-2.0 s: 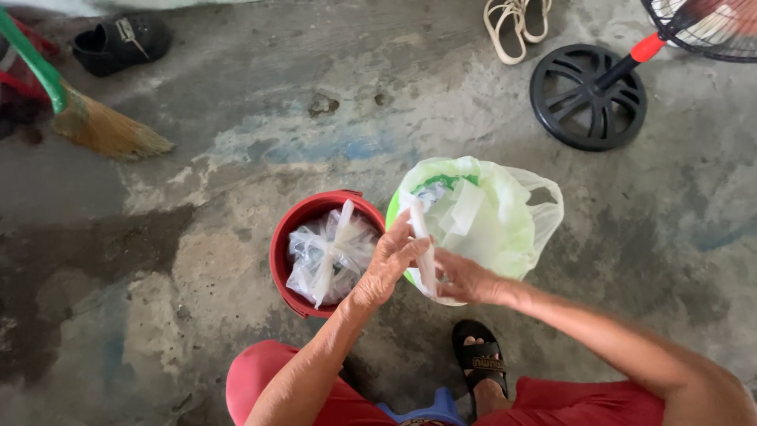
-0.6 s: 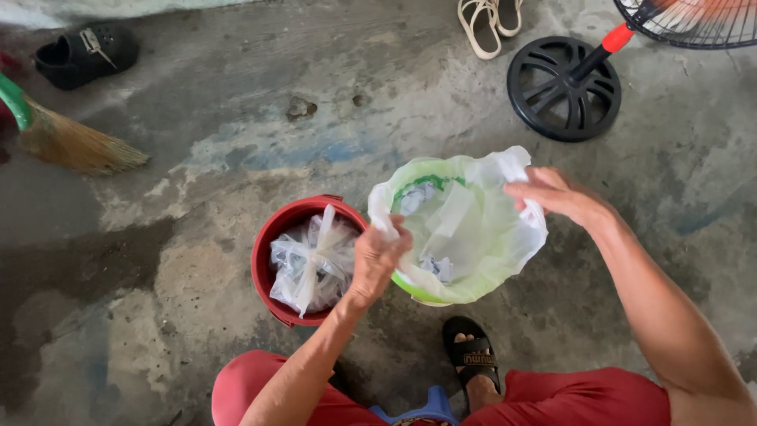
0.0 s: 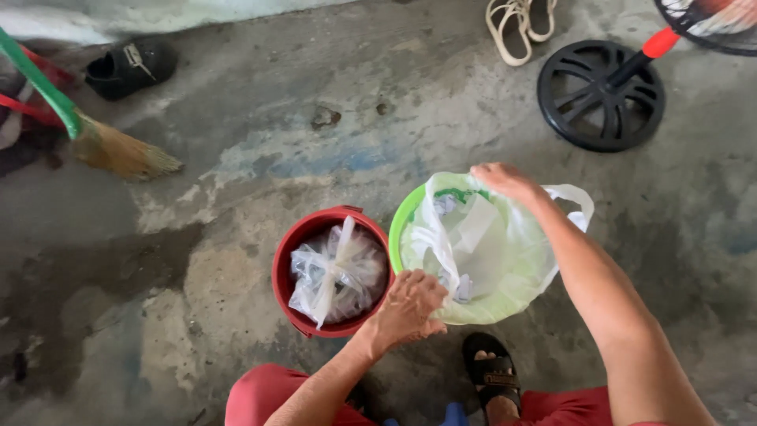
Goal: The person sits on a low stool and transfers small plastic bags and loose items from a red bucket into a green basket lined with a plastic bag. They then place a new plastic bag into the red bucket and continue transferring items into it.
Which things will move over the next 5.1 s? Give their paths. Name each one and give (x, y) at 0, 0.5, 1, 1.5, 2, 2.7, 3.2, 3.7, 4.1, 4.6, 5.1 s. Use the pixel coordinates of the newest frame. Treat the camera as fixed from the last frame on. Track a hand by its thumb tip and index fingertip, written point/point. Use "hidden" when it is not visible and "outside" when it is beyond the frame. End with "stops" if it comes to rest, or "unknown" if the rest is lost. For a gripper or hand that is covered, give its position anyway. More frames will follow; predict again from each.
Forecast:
white plastic bag with green print: (483, 246) (486, 244) (487, 249) (483, 249) (476, 243) (481, 250) (489, 232) (492, 222) (496, 229) (484, 242) (498, 221)
left hand: (445, 328)/(441, 292) (440, 313)/(443, 294) (441, 317)/(437, 304) (443, 293)/(432, 277) (409, 253)/(415, 252) (411, 248)/(417, 244) (419, 245)/(417, 241) (388, 220)/(380, 217) (415, 223)/(404, 222) (401, 228)/(381, 229) (425, 240)/(426, 220)
right hand: (476, 168)/(478, 180) (476, 170)/(477, 170) (482, 197)/(482, 182) (482, 298)/(459, 246) (460, 282)/(438, 248) (540, 302)/(538, 286) (538, 276)/(545, 279) (573, 252)/(583, 248) (550, 273)/(558, 264) (533, 276)/(549, 257) (463, 260)/(453, 226)

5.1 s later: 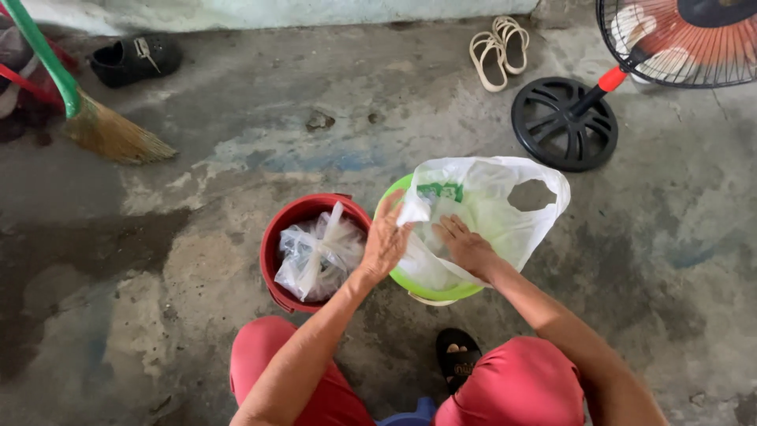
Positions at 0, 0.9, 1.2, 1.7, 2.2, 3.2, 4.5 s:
white plastic bag with green print: (475, 215) (465, 221) (438, 237) (448, 249) (452, 252) (456, 265) (439, 261)
left hand: (414, 219)/(414, 206) (430, 212)/(436, 212) (427, 208)/(430, 217) (430, 206)/(441, 230) (438, 224)/(438, 228) (452, 250)/(443, 230) (417, 224)/(427, 234)
right hand: (445, 258)/(436, 226) (516, 195)/(534, 193) (443, 238)/(440, 240) (435, 249)/(430, 246) (445, 215)/(445, 227) (448, 212)/(451, 213) (450, 249)/(448, 224)

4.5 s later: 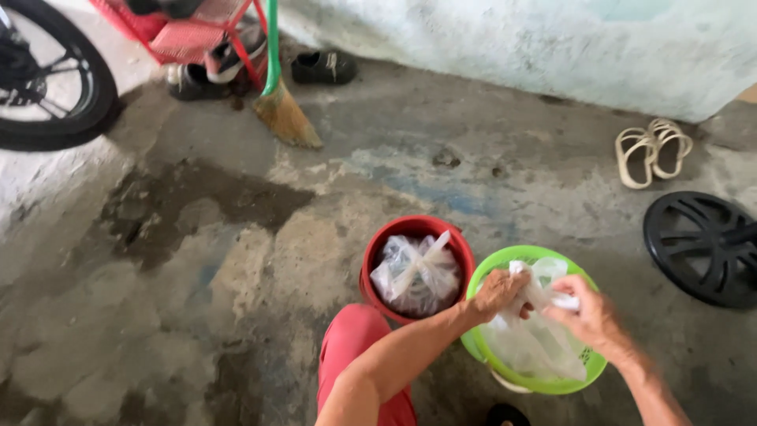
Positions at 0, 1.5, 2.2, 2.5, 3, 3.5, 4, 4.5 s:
left hand: (525, 277)/(530, 291) (499, 312)/(512, 307) (540, 308)/(542, 308) (537, 309)/(532, 303) (528, 341)/(519, 343) (514, 335)/(509, 339) (505, 346)/(504, 342) (510, 344)/(512, 340)
right hand: (551, 315)/(557, 290) (550, 300)/(532, 294) (554, 305)/(529, 289) (544, 293)/(542, 286) (536, 274)/(537, 269) (555, 265)/(553, 265) (563, 279)/(572, 252) (590, 320)/(593, 313)

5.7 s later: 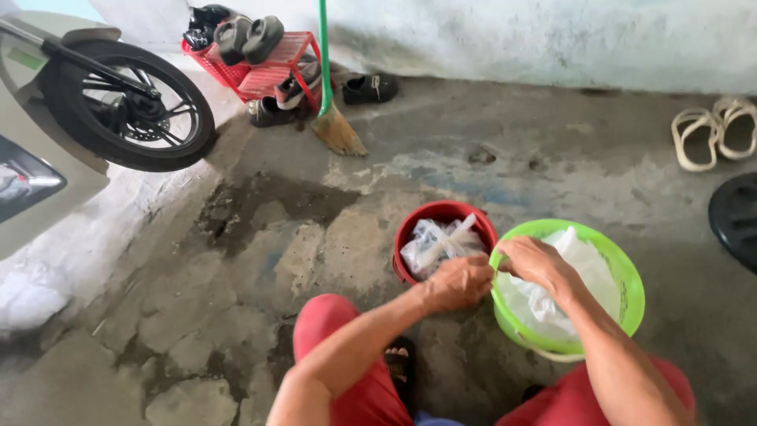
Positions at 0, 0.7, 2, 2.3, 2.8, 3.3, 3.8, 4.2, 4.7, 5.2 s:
clear plastic trash bag: (441, 246) (445, 260) (442, 263) (442, 264) (437, 243) (447, 201) (449, 185) (482, 184) (459, 193) (444, 197)
left hand: (493, 286)/(485, 281) (436, 261)/(437, 247) (436, 260)/(443, 253) (441, 257)/(447, 249) (433, 237)/(436, 220) (410, 211)/(403, 200) (399, 218)/(411, 211) (445, 234)/(444, 221) (445, 252)/(441, 229) (417, 238)/(419, 213)
right hand: (501, 270)/(500, 261) (474, 313)/(491, 261) (488, 315)/(489, 268) (486, 314)/(487, 268) (486, 311)/(488, 265) (477, 294)/(482, 256) (478, 277)/(484, 267) (467, 263)/(456, 232) (489, 252)/(487, 243) (466, 265)/(463, 268)

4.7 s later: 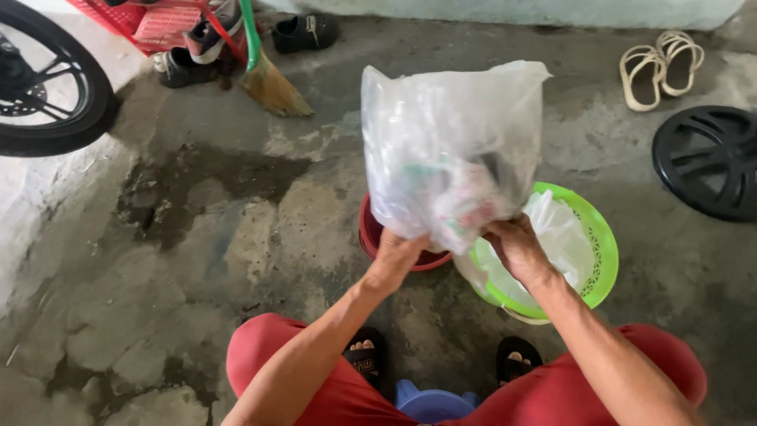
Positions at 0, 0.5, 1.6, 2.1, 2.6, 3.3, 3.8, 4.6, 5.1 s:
clear plastic trash bag: (453, 160) (438, 167) (450, 194) (423, 211) (436, 214) (438, 315) (446, 336) (472, 331) (457, 330)
left hand: (442, 231)/(435, 206) (409, 219)/(408, 188) (376, 216)/(375, 186) (369, 211)/(372, 173) (352, 213)/(370, 188) (385, 298)/(395, 283) (366, 357)/(367, 332) (411, 348)/(432, 297) (410, 315)/(423, 300)
right hand: (485, 222)/(482, 212) (464, 243)/(461, 246) (541, 211)/(558, 242) (501, 292)/(493, 279) (545, 197)/(523, 177) (491, 287)/(486, 268) (512, 306)/(506, 304) (511, 297)/(509, 300) (546, 350)/(542, 324)

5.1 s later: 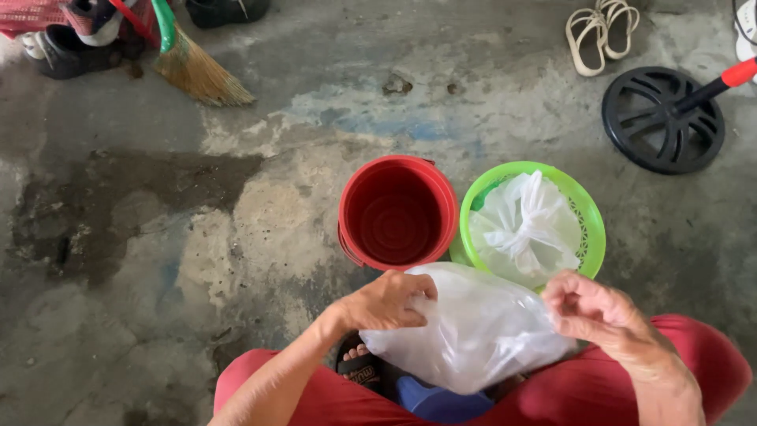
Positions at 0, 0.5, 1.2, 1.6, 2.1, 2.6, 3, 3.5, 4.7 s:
clear plastic trash bag: (467, 328) (466, 334) (488, 307) (481, 315) (542, 278) (427, 234) (407, 275) (418, 288) (411, 286)
left hand: (417, 323)/(426, 303) (407, 286)/(415, 266) (404, 251)/(403, 236) (414, 243)/(420, 228) (444, 323)/(427, 222) (407, 252)/(407, 220) (393, 264)/(367, 232) (385, 280)/(388, 274) (364, 251)/(363, 253)
right hand: (555, 331)/(546, 306) (555, 316)/(539, 287) (607, 264)/(605, 218) (557, 257)/(543, 239) (610, 189)/(597, 164) (412, 130)/(407, 124) (406, 157)/(415, 136) (436, 245)/(421, 243) (443, 342)/(416, 333)

